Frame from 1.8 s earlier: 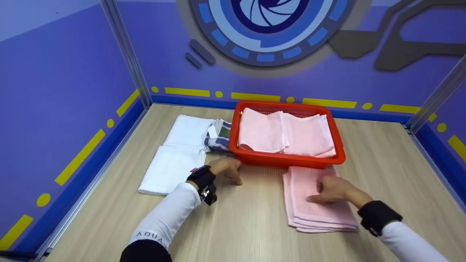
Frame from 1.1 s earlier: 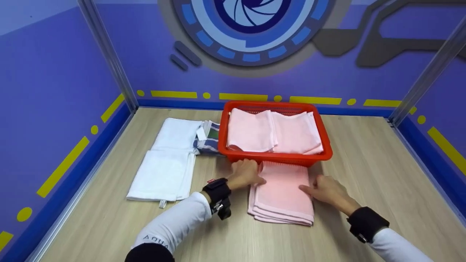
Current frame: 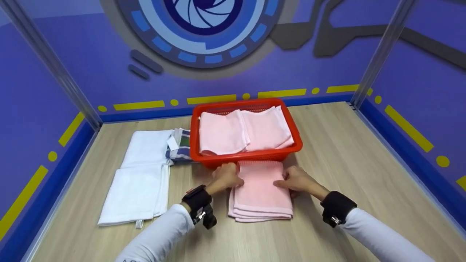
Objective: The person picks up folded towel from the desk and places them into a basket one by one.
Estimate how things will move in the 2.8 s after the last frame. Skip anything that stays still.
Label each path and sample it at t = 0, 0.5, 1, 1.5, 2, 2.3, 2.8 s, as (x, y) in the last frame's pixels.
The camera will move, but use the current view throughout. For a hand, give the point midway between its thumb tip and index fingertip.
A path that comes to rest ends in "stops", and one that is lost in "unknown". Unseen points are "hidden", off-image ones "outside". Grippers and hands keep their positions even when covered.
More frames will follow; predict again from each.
folded pink towel: (261, 190) (261, 190) (262, 190) (264, 187) (266, 160) (261, 126) (259, 114)
left hand: (241, 183) (242, 182) (246, 183) (248, 181) (242, 151) (236, 119) (239, 109)
right hand: (284, 186) (285, 187) (283, 187) (283, 174) (289, 148) (285, 117) (280, 112)

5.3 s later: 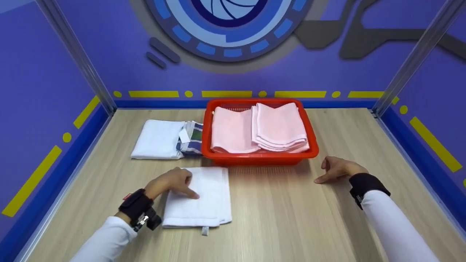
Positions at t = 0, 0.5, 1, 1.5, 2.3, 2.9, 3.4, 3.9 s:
folded white towel: (199, 196) (240, 196) (259, 194) (257, 193) (258, 192) (258, 189) (245, 128) (238, 127)
left hand: (195, 194) (235, 194) (246, 186) (236, 189) (237, 190) (233, 184) (223, 126) (221, 127)
right hand: (322, 178) (322, 178) (310, 187) (277, 190) (281, 195) (280, 186) (272, 129) (259, 131)

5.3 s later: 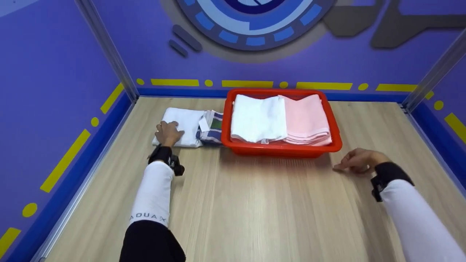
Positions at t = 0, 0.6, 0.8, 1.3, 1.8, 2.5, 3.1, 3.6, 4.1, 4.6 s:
folded white towel: (181, 127) (172, 137) (169, 149) (175, 176) (223, 187) (289, 185) (288, 185) (290, 184) (295, 179) (299, 116)
left hand: (183, 129) (171, 142) (167, 155) (174, 182) (220, 191) (271, 181) (266, 182) (266, 177) (268, 167) (274, 111)

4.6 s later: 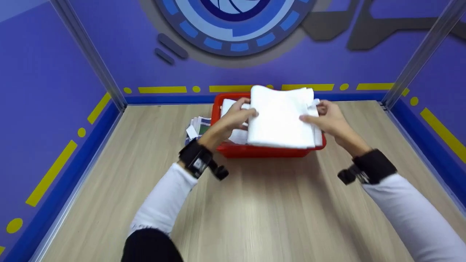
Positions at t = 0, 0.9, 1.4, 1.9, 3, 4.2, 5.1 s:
blue, green and white striped towel: (199, 129) (199, 129) (199, 129) (199, 129) (209, 171) (271, 178) (250, 107)
left hand: (260, 113) (263, 118) (260, 117) (189, 128) (202, 178) (260, 172) (237, 103)
right hand: (308, 115) (304, 119) (316, 115) (330, 170) unknown

